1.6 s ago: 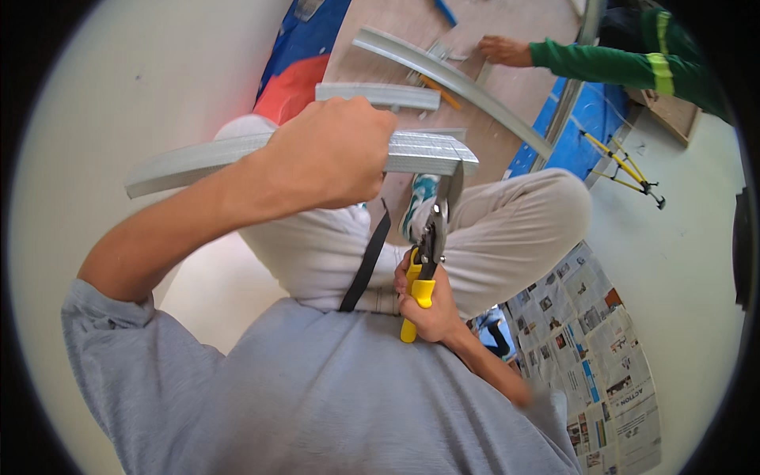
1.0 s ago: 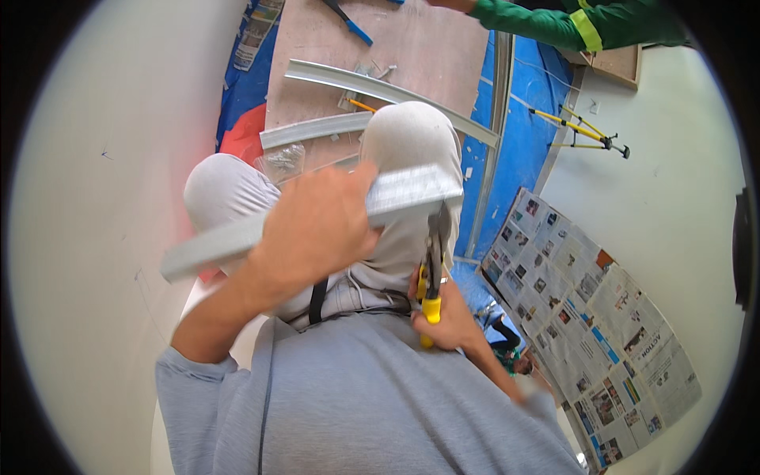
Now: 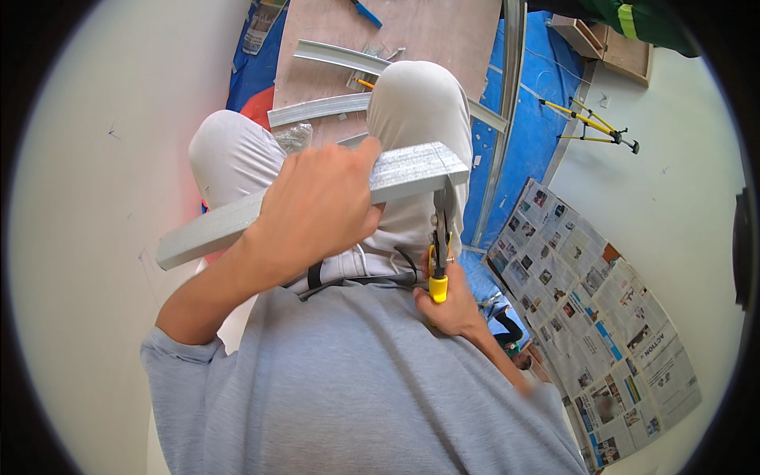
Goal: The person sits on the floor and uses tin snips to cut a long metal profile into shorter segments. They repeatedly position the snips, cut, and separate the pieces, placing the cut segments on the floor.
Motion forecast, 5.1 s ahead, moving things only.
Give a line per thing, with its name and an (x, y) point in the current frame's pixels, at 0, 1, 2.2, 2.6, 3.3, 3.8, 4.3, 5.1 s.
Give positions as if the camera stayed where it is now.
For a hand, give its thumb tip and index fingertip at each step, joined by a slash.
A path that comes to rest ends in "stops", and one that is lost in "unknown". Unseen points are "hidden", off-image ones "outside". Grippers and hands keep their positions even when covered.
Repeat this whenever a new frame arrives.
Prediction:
silver metal channel profile: (315, 199) (304, 180) (288, 95) (275, 109) (294, 127) (323, 157) (332, 173) (333, 203)
yellow-handled tin snips: (439, 252) (446, 214) (444, 228) (446, 229) (454, 247) (442, 252) (446, 257) (428, 258)
left hand: (364, 194)/(354, 173) (383, 171)/(372, 159) (297, 116)/(257, 73) (287, 136)/(246, 86) (310, 136)/(233, 95) (334, 156)/(259, 112) (349, 160)/(274, 130) (336, 163)/(270, 155)
right hand: (415, 289)/(430, 247) (426, 253)/(429, 247) (479, 295)/(459, 252) (487, 295)/(460, 248) (486, 303)/(466, 262) (463, 304)/(441, 276) (469, 308)/(453, 279) (468, 309)/(440, 281)

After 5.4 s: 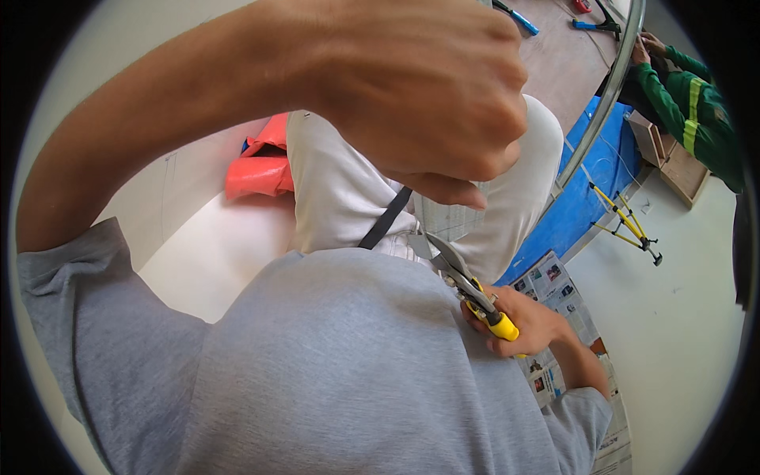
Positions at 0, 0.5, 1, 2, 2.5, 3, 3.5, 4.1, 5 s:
silver metal channel profile: (454, 178) (456, 153) (459, 140) (443, 116) (453, 117) (444, 149) (446, 32) (422, 37) (434, 50)
yellow-handled tin snips: (473, 289) (469, 278) (466, 283) (460, 238) (471, 243) (462, 266) (462, 229) (459, 214) (437, 238)
left hand: (496, 172)/(436, 104) (489, 181)/(456, 109) (486, 172)/(465, 95) (468, 108)/(442, 64) (466, 78)/(434, 57) (468, 160)/(445, 109) (485, 31)/outside outside/(436, 5) outside/(462, 1)
right hand: (493, 350)/(472, 318) (484, 335)/(480, 317) (482, 342)/(474, 316) (477, 303)/(464, 273) (476, 312)/(474, 268) (489, 325)/(480, 302) (467, 275)/(468, 252) (469, 241)/(487, 232) (447, 305)/(433, 261)

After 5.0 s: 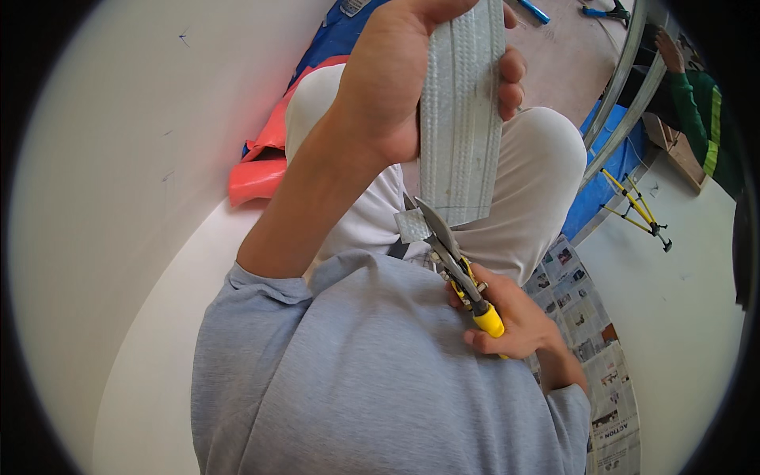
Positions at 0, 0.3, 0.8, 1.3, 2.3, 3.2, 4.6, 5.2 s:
silver metal channel profile: (461, 83) (471, 93) (510, 103) (489, 87) (406, 4) (314, 4) outside outside
yellow-handled tin snips: (458, 271) (455, 274) (462, 284) (463, 286) (471, 255) (447, 244) (486, 195) (493, 232)
left hand: outside/(494, 19) outside/(505, 54) (519, 7)/(566, 79) outside/(571, 48) outside outside outside outside
right hand: (469, 338)/(454, 292) (461, 337)/(462, 317) (475, 358)/(452, 320) (468, 353)/(463, 318) (469, 331)/(457, 283) (442, 319)/(435, 287) (484, 224)/(445, 199) (476, 300)/(472, 229)

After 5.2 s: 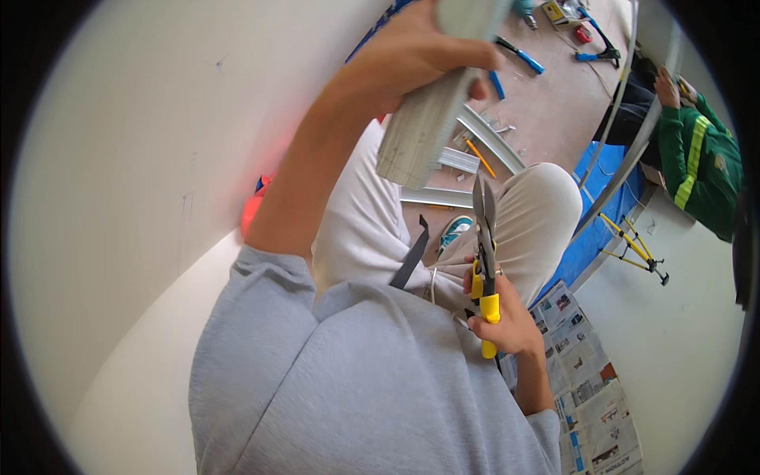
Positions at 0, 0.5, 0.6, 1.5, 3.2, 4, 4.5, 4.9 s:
silver metal channel profile: (457, 53) (519, 124) (521, 120) (513, 134) (532, 173) (510, 186) (524, 196) (566, 184)
yellow-handled tin snips: (486, 264) (474, 287) (477, 285) (477, 283) (452, 294) (436, 293) (437, 303) (455, 291)
left hand: (502, 58)/(487, 32) (560, 153)/(553, 130) (560, 153)/(556, 135) (551, 161)/(545, 140) (554, 207)/(541, 173) (526, 207)/(500, 188) (547, 219)/(517, 190) (603, 217)/(562, 181)
right hand: (470, 325)/(467, 262) (481, 345)/(469, 268) (483, 343)/(469, 267) (480, 342)/(466, 270) (448, 343)/(446, 309) (421, 335)/(434, 285) (430, 349)/(434, 305) (440, 346)/(445, 304)

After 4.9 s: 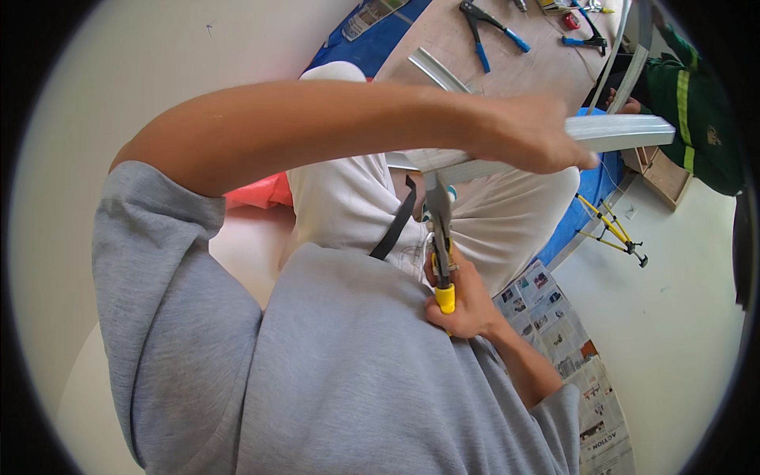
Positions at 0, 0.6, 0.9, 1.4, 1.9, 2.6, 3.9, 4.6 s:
silver metal channel profile: (552, 140) (512, 106) (517, 166) (518, 165) (527, 118) (525, 108) (492, 136) (463, 70)
yellow-handled tin snips: (442, 247) (404, 217) (392, 241) (408, 246) (437, 230) (439, 215) (411, 250) (454, 245)
left hand: (590, 169)/(548, 140) (533, 134)/(508, 121) (525, 184)/(495, 168) (539, 182)/(503, 166) (565, 130)/(523, 117) (553, 124)/(513, 120) (512, 156)/(479, 116) (456, 108)/(446, 57)
right hand: (428, 305)/(431, 261) (400, 267)/(401, 229) (390, 287)/(399, 244) (400, 296)/(418, 237) (419, 290)/(430, 241) (435, 271)/(437, 238) (418, 298)/(416, 274) (464, 290)/(463, 238)

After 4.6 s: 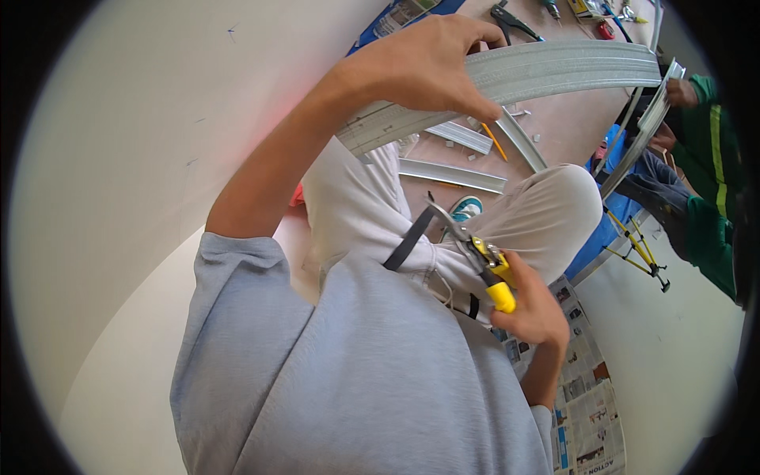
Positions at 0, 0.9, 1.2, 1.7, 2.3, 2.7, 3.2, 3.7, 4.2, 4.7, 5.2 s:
silver metal channel profile: (505, 74) (315, 59) (298, 55) (270, 76) (256, 96) (263, 84) (274, 55) (292, 52) (292, 59) (297, 58) (302, 53)
yellow-handled tin snips: (484, 261) (453, 246) (451, 248) (443, 240) (438, 241) (439, 238) (453, 240) (448, 226) (448, 222) stops
left hand: (497, 116)/(486, 57) (356, 32)/(325, 31) (345, 28)/(315, 30) (290, 38)/(296, 49) (252, 60)/(268, 69) (266, 44)/(278, 54) (284, 12)/(289, 25) (304, 11)/(302, 23) (300, 13)/(302, 29) (304, 17)/(300, 31) (314, 14)/(309, 30)
right hand: (490, 309)/(495, 254) (425, 307)/(440, 263) (428, 305)/(444, 253) (421, 297)/(436, 246) (422, 287)/(450, 227) (421, 293)/(443, 231) (431, 305)/(438, 248) (427, 287)/(438, 225) (427, 286)/(443, 223) (426, 284)/(439, 224) (425, 280)/(436, 234)

